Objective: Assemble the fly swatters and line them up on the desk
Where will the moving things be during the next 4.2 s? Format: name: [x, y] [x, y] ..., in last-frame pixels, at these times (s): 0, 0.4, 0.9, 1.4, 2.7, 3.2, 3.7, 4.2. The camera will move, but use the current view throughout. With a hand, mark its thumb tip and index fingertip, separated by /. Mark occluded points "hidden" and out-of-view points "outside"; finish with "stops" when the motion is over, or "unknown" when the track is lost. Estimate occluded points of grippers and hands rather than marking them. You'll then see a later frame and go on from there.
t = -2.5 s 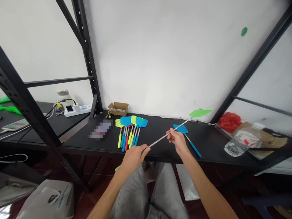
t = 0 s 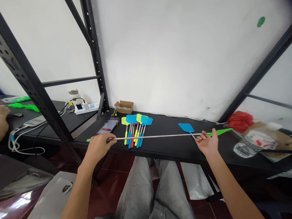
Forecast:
green telescopic fly swatter: [160, 136] [168, 134] [160, 133] [155, 137] [169, 136] [173, 136] [182, 134] [178, 133]
left hand: [117, 140]/[117, 140] [130, 134]/[131, 132] [102, 126]/[109, 130] [99, 129]/[101, 137] [113, 129]/[116, 135] [139, 132]/[143, 138] [152, 140]/[150, 146] [152, 138]/[152, 145]
right hand: [213, 129]/[204, 133] [219, 137]/[211, 137] [218, 134]/[212, 134] [224, 135]/[214, 134] [222, 135]/[212, 134] [199, 133]/[189, 132] [209, 123]/[196, 123] unknown

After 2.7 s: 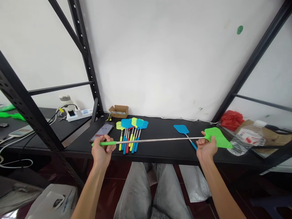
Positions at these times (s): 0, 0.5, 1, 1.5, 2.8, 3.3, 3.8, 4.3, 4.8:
green telescopic fly swatter: [162, 140] [166, 140] [173, 137] [170, 136] [180, 137] stops
blue telescopic fly swatter: [139, 135] [139, 135] [139, 135] [139, 135] [139, 135] [154, 134] [161, 138] [150, 148] [153, 148]
left hand: [105, 136]/[108, 142] [132, 137]/[136, 144] [145, 144]/[144, 151] [146, 143]/[146, 149] [140, 148]/[140, 144] [146, 146]/[148, 140] [154, 152]/[156, 145] [154, 147]/[154, 154] [154, 146]/[154, 157]
right hand: [214, 135]/[204, 135] [192, 135]/[182, 134] [200, 124]/[189, 125] unknown

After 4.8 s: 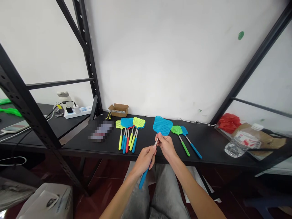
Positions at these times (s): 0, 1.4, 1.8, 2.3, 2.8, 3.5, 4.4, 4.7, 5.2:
blue telescopic fly swatter: [154, 148] [157, 148] [161, 147] [162, 141] [161, 140] [164, 137] [165, 137] [164, 137] [161, 138]
left hand: [156, 146]/[155, 157] [156, 151]/[152, 160] [157, 153]/[151, 162] [155, 151]/[152, 158] [155, 149]/[153, 158] [152, 150]/[148, 158] [152, 150]/[148, 158] [148, 150]/[142, 159] [139, 151]/[132, 160]
right hand: [159, 132]/[156, 139] [159, 138]/[157, 145] [171, 126]/[170, 132] [167, 130]/[163, 136] [160, 134]/[157, 142] [172, 123]/[169, 130] [167, 131]/[164, 137] [173, 126]/[171, 131] [179, 124]/[178, 128]

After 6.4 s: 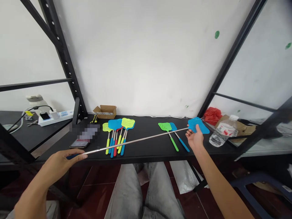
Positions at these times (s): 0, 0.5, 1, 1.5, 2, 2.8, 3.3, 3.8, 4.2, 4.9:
blue telescopic fly swatter: [139, 140] [136, 142] [141, 141] [147, 139] [157, 134] [152, 127] [161, 136] stops
blue telescopic fly swatter: [125, 137] [125, 137] [125, 137] [125, 137] [125, 137] [125, 137] [125, 137] [136, 133] [152, 136] [146, 149]
right hand: [198, 123]/[190, 126] [192, 124]/[185, 126] [185, 124]/[178, 128] [175, 126]/[169, 130] [178, 116]/[174, 120] [151, 133]/[150, 139] [161, 138]/[165, 143] [158, 136]/[158, 140] [162, 125]/[159, 127] [148, 142]/[147, 146]

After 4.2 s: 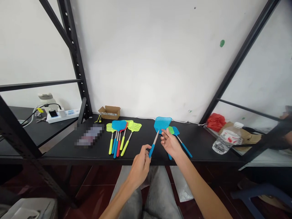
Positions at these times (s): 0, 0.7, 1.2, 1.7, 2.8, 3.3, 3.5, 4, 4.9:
blue telescopic fly swatter: [156, 139] [149, 151] [153, 149] [153, 147] [149, 146] [147, 141] [150, 140] [151, 140] [147, 144]
left hand: [148, 153]/[153, 150] [152, 153]/[153, 157] [149, 156]/[144, 166] [146, 155]/[147, 159] [120, 159]/[112, 168] [125, 152]/[121, 161] [127, 154]/[125, 163] [129, 155]/[121, 165] [102, 160]/[100, 162]
right hand: [166, 128]/[163, 130] [152, 144]/[150, 148] [168, 127]/[166, 132] [169, 131]/[164, 136] [198, 122]/[195, 125] [173, 124]/[170, 128] [176, 122]/[173, 126] [179, 122]/[176, 125] [204, 124]/[196, 128]

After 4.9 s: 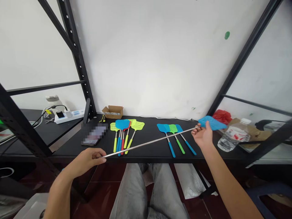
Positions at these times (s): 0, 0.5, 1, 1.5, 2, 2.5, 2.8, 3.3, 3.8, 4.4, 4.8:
blue telescopic fly swatter: [151, 142] [147, 142] [155, 142] [155, 142] [155, 144] [150, 149] [139, 141] [163, 136] [160, 139] [161, 135] [161, 135]
yellow telescopic fly swatter: [133, 137] [133, 137] [133, 137] [133, 137] [133, 137] [133, 137] [133, 137] [133, 137] [134, 139] [152, 133] [160, 152]
left hand: [107, 159]/[105, 160] [100, 155]/[98, 159] [132, 149]/[131, 158] [140, 149]/[140, 157] [144, 150]/[145, 160] [149, 146]/[151, 157] [143, 140]/[144, 140] [136, 147]/[134, 142] [134, 150]/[137, 148] [151, 152]/[155, 146] [162, 158]/[163, 155]
right hand: [208, 121]/[199, 125] [209, 125]/[199, 126] [189, 125]/[181, 130] [182, 126]/[173, 132] [174, 129]/[163, 136] [153, 139]/[143, 144] [141, 161]/[138, 156] [166, 144]/[165, 140] [163, 147]/[163, 142] [160, 138]/[157, 137] [163, 134]/[155, 136]

